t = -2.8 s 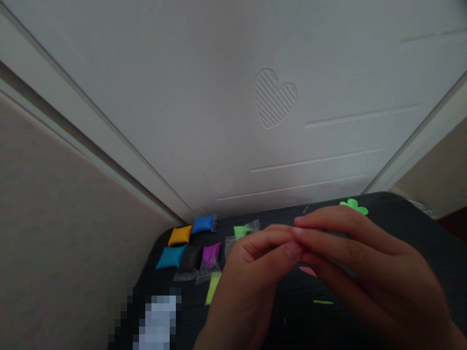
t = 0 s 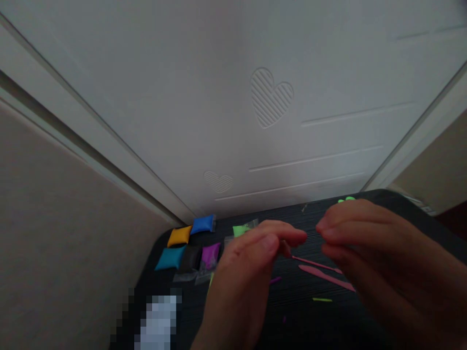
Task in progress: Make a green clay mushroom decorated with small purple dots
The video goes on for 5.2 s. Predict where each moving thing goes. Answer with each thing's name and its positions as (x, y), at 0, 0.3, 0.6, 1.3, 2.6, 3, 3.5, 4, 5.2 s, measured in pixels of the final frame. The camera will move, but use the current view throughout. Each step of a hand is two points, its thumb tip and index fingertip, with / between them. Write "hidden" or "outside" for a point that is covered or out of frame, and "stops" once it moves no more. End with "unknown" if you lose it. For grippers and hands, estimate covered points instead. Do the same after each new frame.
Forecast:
left hand: (274, 239)/(304, 236) (293, 249)/(319, 241) (296, 251)/(320, 241) (286, 243)/(308, 240) (289, 240)/(307, 241) (288, 241)/(308, 243) (288, 239)/(308, 240) (287, 239)/(307, 240) (303, 249)/(326, 246)
right hand: (329, 254)/(325, 242) (322, 256)/(312, 239) (318, 252)/(308, 237) (324, 247)/(316, 238) (322, 251)/(319, 239) (320, 256)/(323, 247) (327, 252)/(328, 245) (319, 254)/(338, 252) (315, 259)/(308, 241)

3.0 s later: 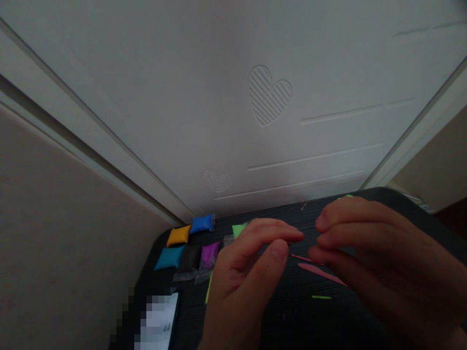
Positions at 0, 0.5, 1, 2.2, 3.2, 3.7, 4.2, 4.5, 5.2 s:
small purple clay ball: hidden hidden hidden (305, 251) (299, 242) (297, 238) (296, 243) (297, 246) (294, 240)
left hand: (284, 240)/(304, 241) (284, 238)/(304, 238) (283, 238)/(303, 238) (299, 248)/(321, 245) (297, 239)/(314, 238) (293, 240)/(302, 234) (299, 250)/(299, 238) (301, 254)/(295, 240) (284, 239)/(299, 238)
right hand: (317, 254)/(319, 245) (324, 250)/(323, 244) (315, 253)/(333, 250) (312, 257)/(304, 239) (308, 250)/(295, 233) (316, 250)/(315, 226) (319, 245)/(317, 224) (321, 244)/(319, 224) (320, 244)/(314, 222)

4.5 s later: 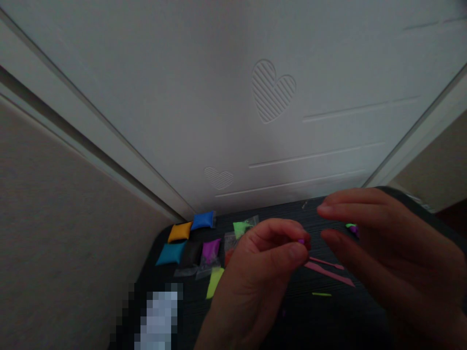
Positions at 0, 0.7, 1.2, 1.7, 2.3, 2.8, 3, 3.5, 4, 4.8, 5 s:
small purple clay ball: (301, 241) (298, 236) (297, 237) (299, 241) (285, 229) (272, 252) hidden hidden hidden hidden hidden
left hand: (306, 249)/(300, 235) (288, 234)/(304, 233) (290, 236)/(302, 231) (297, 247)/(300, 236) (278, 229)/(286, 229) (260, 247)/(279, 260) unknown
right hand: (326, 240)/(324, 220) (325, 240)/(320, 218) (326, 240)/(319, 219) (323, 240)/(316, 222) (327, 241)/(319, 221) (376, 232)/(374, 211) (424, 214)/(397, 196) unknown

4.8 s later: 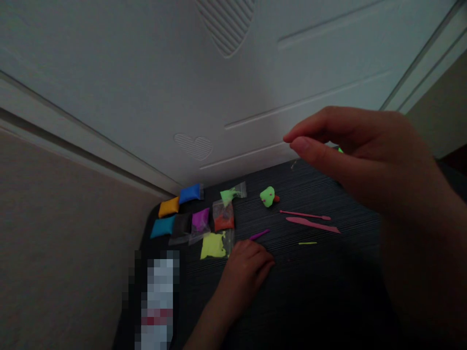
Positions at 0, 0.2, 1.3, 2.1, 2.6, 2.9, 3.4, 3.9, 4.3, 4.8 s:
thin yellow-green clay strip: (308, 243) (308, 243) (308, 243) (308, 243) (308, 243) (308, 243) (308, 243) (308, 243) (308, 243) (294, 240)
thin pink sculpting tool: (306, 215) (306, 215) (306, 215) (306, 215) (306, 215) (306, 215) (306, 215) (306, 215) (306, 215) (295, 214)
pink plastic clay knife: (313, 225) (313, 225) (313, 225) (313, 225) (313, 225) (313, 225) (313, 225) (313, 225) (313, 225) (293, 220)
left hand: (272, 264)/(276, 262) (263, 254)/(266, 250) (253, 243)/(256, 240) (248, 240)/(253, 236) (252, 242)/(255, 235) (257, 238)/(261, 228) (304, 244)/(306, 244) (290, 242)/(293, 241) (287, 241)/(293, 237) (278, 235)/(287, 232)
right hand: (302, 146)/(292, 147) (299, 150)/(287, 150) (315, 140)/(295, 140) (294, 226)/(281, 217) (317, 229)/(309, 226) (324, 225)/(317, 222) (321, 224)/(320, 227) (318, 224)/(316, 224) (312, 247)/(297, 241) (310, 259)/(293, 237)

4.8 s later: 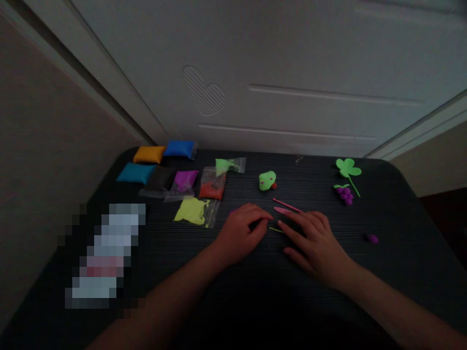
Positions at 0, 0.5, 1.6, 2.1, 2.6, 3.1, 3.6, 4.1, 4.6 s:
right hand: (288, 251)/(279, 227) (286, 235)/(285, 233) (287, 234)/(285, 231) (291, 256)/(280, 228) (287, 259)/(278, 226) unknown

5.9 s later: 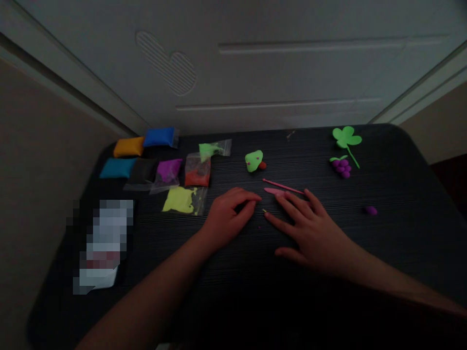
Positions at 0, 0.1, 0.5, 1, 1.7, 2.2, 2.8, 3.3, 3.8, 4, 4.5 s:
thin yellow-green clay strip: (265, 211) (266, 207) (269, 208) (271, 205) (268, 207) (270, 205) stops

